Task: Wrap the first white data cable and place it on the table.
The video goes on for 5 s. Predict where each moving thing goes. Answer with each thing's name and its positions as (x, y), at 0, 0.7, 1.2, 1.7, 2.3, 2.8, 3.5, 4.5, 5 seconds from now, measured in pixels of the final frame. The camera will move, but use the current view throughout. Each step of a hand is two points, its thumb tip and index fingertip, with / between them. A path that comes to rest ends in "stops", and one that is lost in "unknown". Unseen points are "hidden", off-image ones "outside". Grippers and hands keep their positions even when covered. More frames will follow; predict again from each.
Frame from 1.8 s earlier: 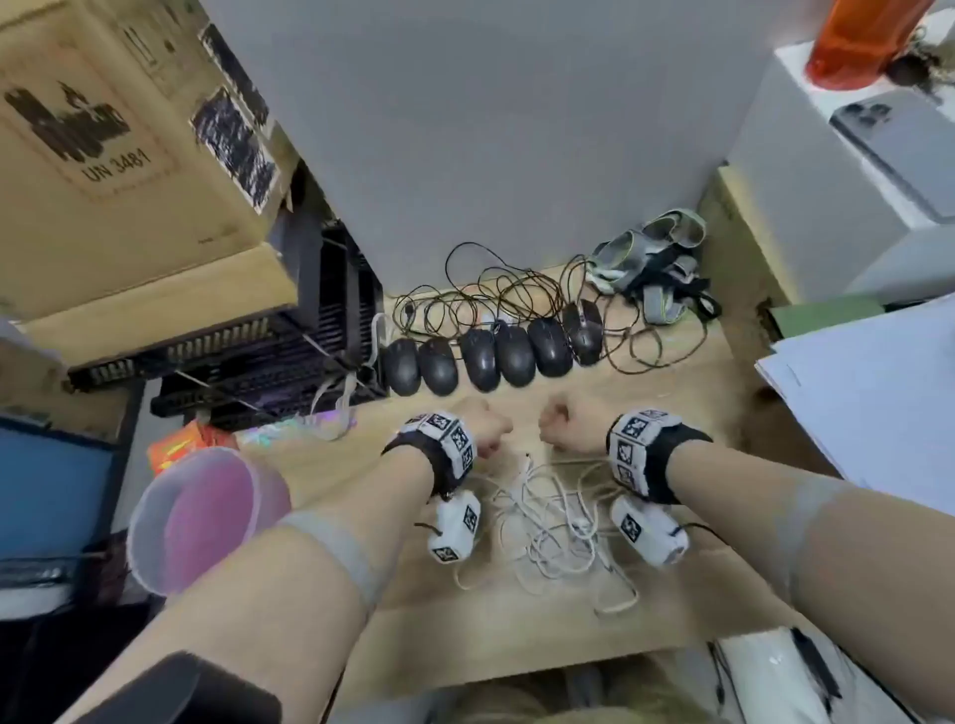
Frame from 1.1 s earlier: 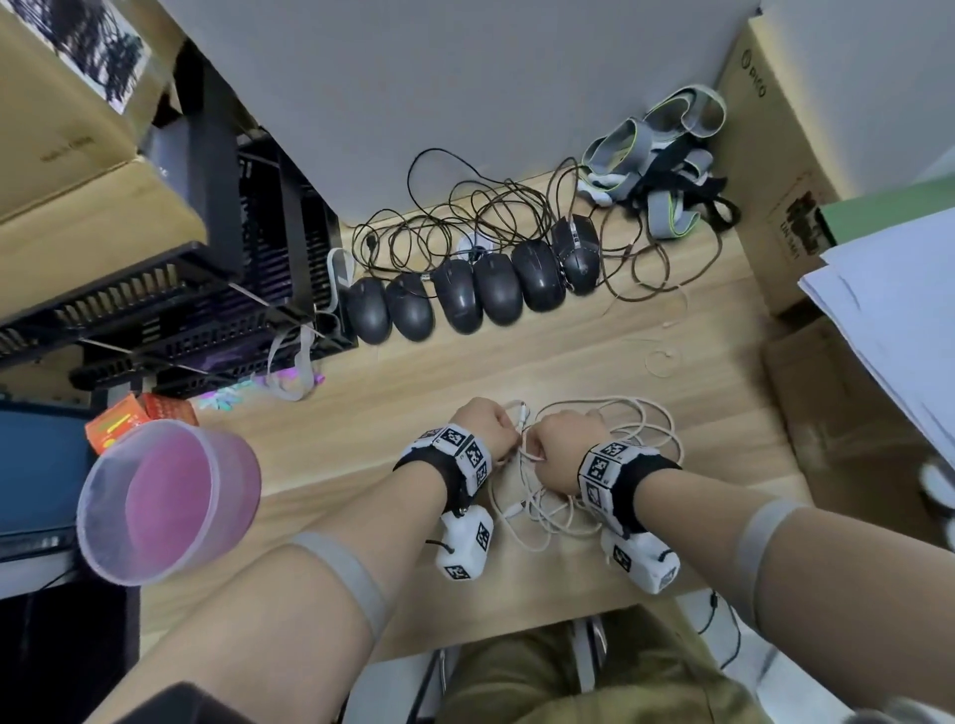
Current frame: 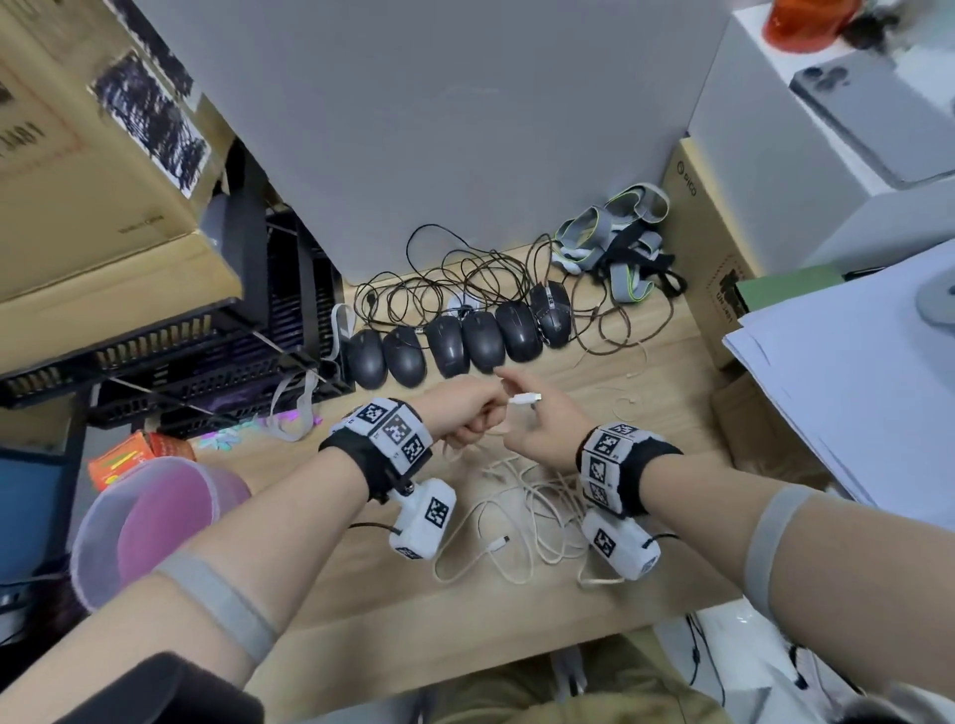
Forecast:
white data cable: (522, 470) (502, 418) (501, 398) (530, 489) (489, 357) (478, 396) (498, 414) (519, 360) (483, 325)
left hand: (502, 403)/(491, 419) (488, 329)/(477, 369) (467, 284)/(468, 311) (509, 381)/(495, 400) (488, 359)/(458, 365) (427, 293)/(444, 334) (504, 368)/(500, 392) (498, 323)/(491, 365) (418, 251)/(433, 289)
right hand: (503, 437)/(497, 371) (521, 363)/(519, 384) (482, 355)/(475, 396) (480, 409)/(487, 419) (488, 374)/(497, 402) (492, 449)/(500, 467) (473, 428)/(505, 444) (519, 418)/(516, 425) (577, 468)/(581, 474)

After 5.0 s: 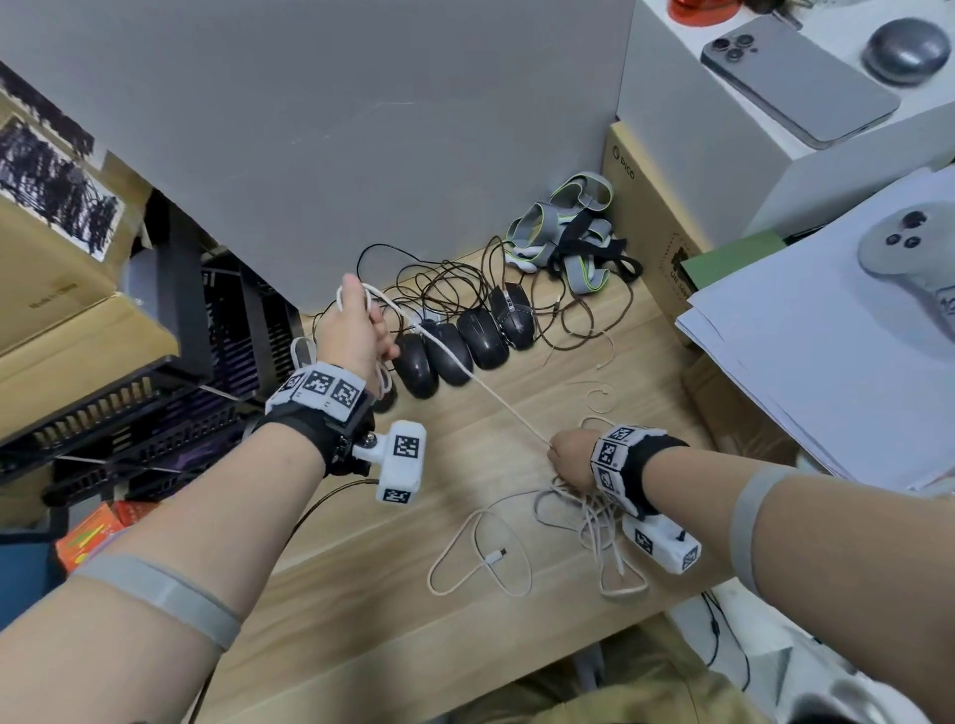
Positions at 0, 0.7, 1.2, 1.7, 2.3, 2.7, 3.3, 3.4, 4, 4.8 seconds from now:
white data cable: (433, 343) (442, 338) (431, 371) (432, 361) (464, 363) (466, 373) (468, 365) (466, 363) (439, 341) (459, 357)
left hand: (355, 277)/(375, 314) (410, 301)/(421, 344) (431, 312)/(441, 344) (448, 324)/(451, 349) (503, 365)/(471, 397) (477, 408)/(462, 417) (472, 351)/(457, 398) (465, 345)/(459, 393) (432, 326)/(455, 359) (448, 332)/(457, 381)
right hand: (558, 469)/(564, 474) (458, 376)/(453, 391) (451, 397)/(448, 413) (438, 413)/(445, 437) (471, 418)/(467, 422) (477, 407)/(479, 379) (507, 371)/(498, 388) (498, 390)/(487, 406) (464, 444)/(472, 456) (482, 473)/(501, 496)

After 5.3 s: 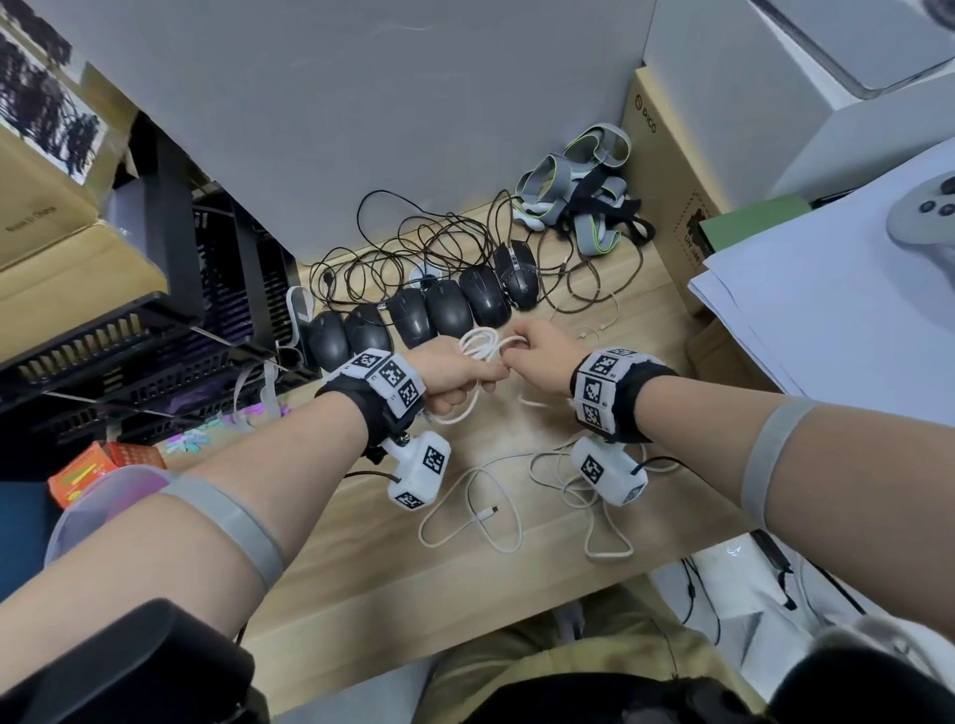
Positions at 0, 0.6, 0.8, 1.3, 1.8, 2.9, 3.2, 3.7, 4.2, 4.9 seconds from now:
white data cable: (477, 351) (461, 323) (473, 335) (473, 322) (451, 310) (444, 300) (462, 311) (449, 295) (435, 285) (414, 287)
left hand: (507, 376)/(486, 388) (497, 329)/(464, 363) (518, 336)/(464, 378) (504, 324)/(480, 365) (487, 318)/(490, 338) (489, 299)/(471, 317) (505, 319)/(487, 330) (480, 296)/(480, 336) (469, 281)/(444, 305) (434, 313)/(406, 319)
right hand: (504, 354)/(501, 355) (516, 368)/(529, 400) (506, 355)/(517, 383) (487, 385)/(484, 379) (499, 412)/(503, 419) (506, 385)/(514, 396) (485, 386)/(499, 391) (483, 396)/(488, 405) (546, 400)/(535, 405) (589, 375)/(563, 371)

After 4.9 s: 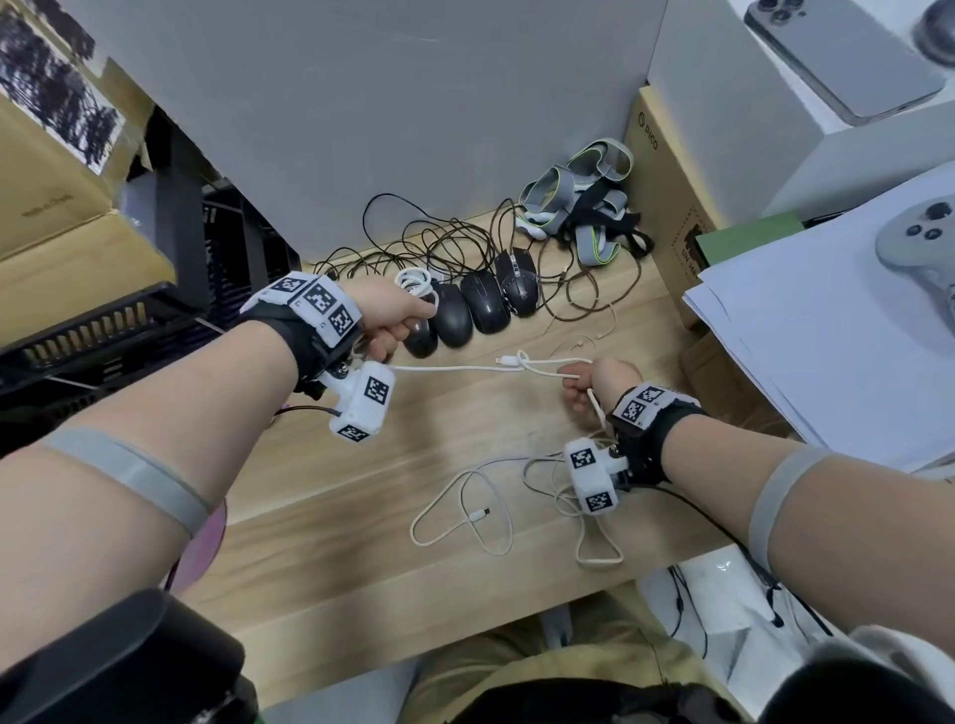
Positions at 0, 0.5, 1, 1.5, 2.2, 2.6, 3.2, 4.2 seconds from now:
white data cable: (416, 288) (454, 324) (454, 322) (444, 302) (474, 316) (474, 323) (485, 304) (430, 267)
left hand: (434, 315)/(407, 318) (486, 359)/(441, 355) (470, 354)/(458, 367) (485, 267)/(475, 288) (507, 350)/(468, 358) (475, 367)/(453, 366) (526, 313)/(484, 353) (471, 258)/(457, 300)
right hand: (584, 382)/(559, 377) (545, 389)/(531, 376) (566, 356)/(574, 372) (452, 415)/(446, 418) (468, 366)/(497, 379) (506, 347)/(541, 365) (530, 304)/(523, 330) (493, 414)/(503, 435)

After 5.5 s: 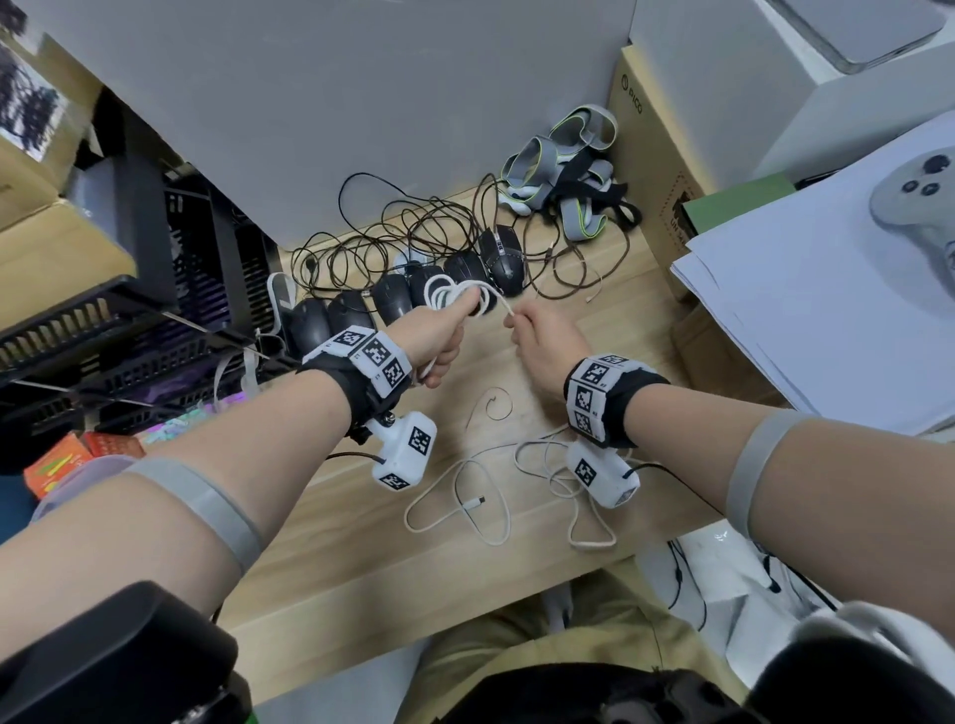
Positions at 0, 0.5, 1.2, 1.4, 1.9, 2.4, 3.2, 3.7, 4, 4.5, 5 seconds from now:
white data cable: (452, 297) (449, 282) (429, 294) (467, 322) (492, 379) (491, 400) (431, 360) (462, 317) (463, 364) (503, 371) (505, 398)
thin white twist tie: (492, 405) (492, 405) (492, 405) (492, 405) hidden hidden (475, 381) (477, 337) (462, 337) (490, 323) (492, 370)
left hand: (481, 285)/(442, 335) (482, 278)/(466, 320) (458, 301)/(449, 338) (508, 321)/(468, 360) (478, 415)/(467, 408) (503, 421)/(468, 423) (444, 375)/(416, 395) (472, 346)/(456, 351) (462, 374)/(455, 389) (492, 376)/(474, 380) (493, 405)/(473, 401)
right hand: (516, 315)/(504, 324) (470, 354)/(458, 349) (476, 388)/(489, 397) (495, 373)/(504, 372) (495, 411)/(478, 354) (492, 415)/(501, 396) (489, 399)/(496, 403) (481, 342)/(487, 343) (467, 341)/(471, 337) (487, 342)/(478, 326) (503, 377)/(504, 374)

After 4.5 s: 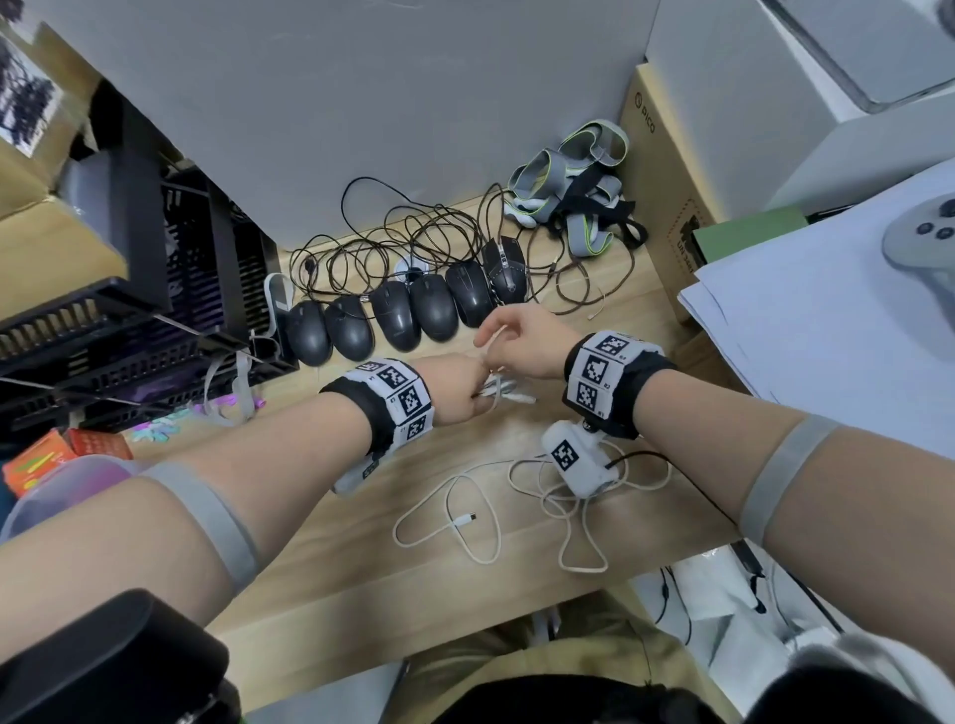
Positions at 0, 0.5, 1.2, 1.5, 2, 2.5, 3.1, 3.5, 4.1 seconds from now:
white data cable: (501, 390) (502, 416) (507, 417) (503, 432) (501, 430) (509, 425) stops
thin white twist tie: (491, 343) (490, 390) (494, 395) (489, 406) (492, 395) (498, 393) (505, 400) stops
left hand: (489, 395)/(471, 397) (489, 423)/(469, 418) (481, 419)/(470, 413) (471, 427)/(470, 420) (475, 428)/(465, 423) (479, 426)/(474, 420) (484, 424)/(477, 415) stops
right hand: (486, 359)/(478, 343) (501, 396)/(502, 394) (499, 386)/(510, 393) (490, 413)/(494, 413) (500, 386)/(496, 385) (503, 384)/(499, 380) (505, 390)/(502, 391) (507, 388)/(506, 382) (503, 394)/(507, 394)

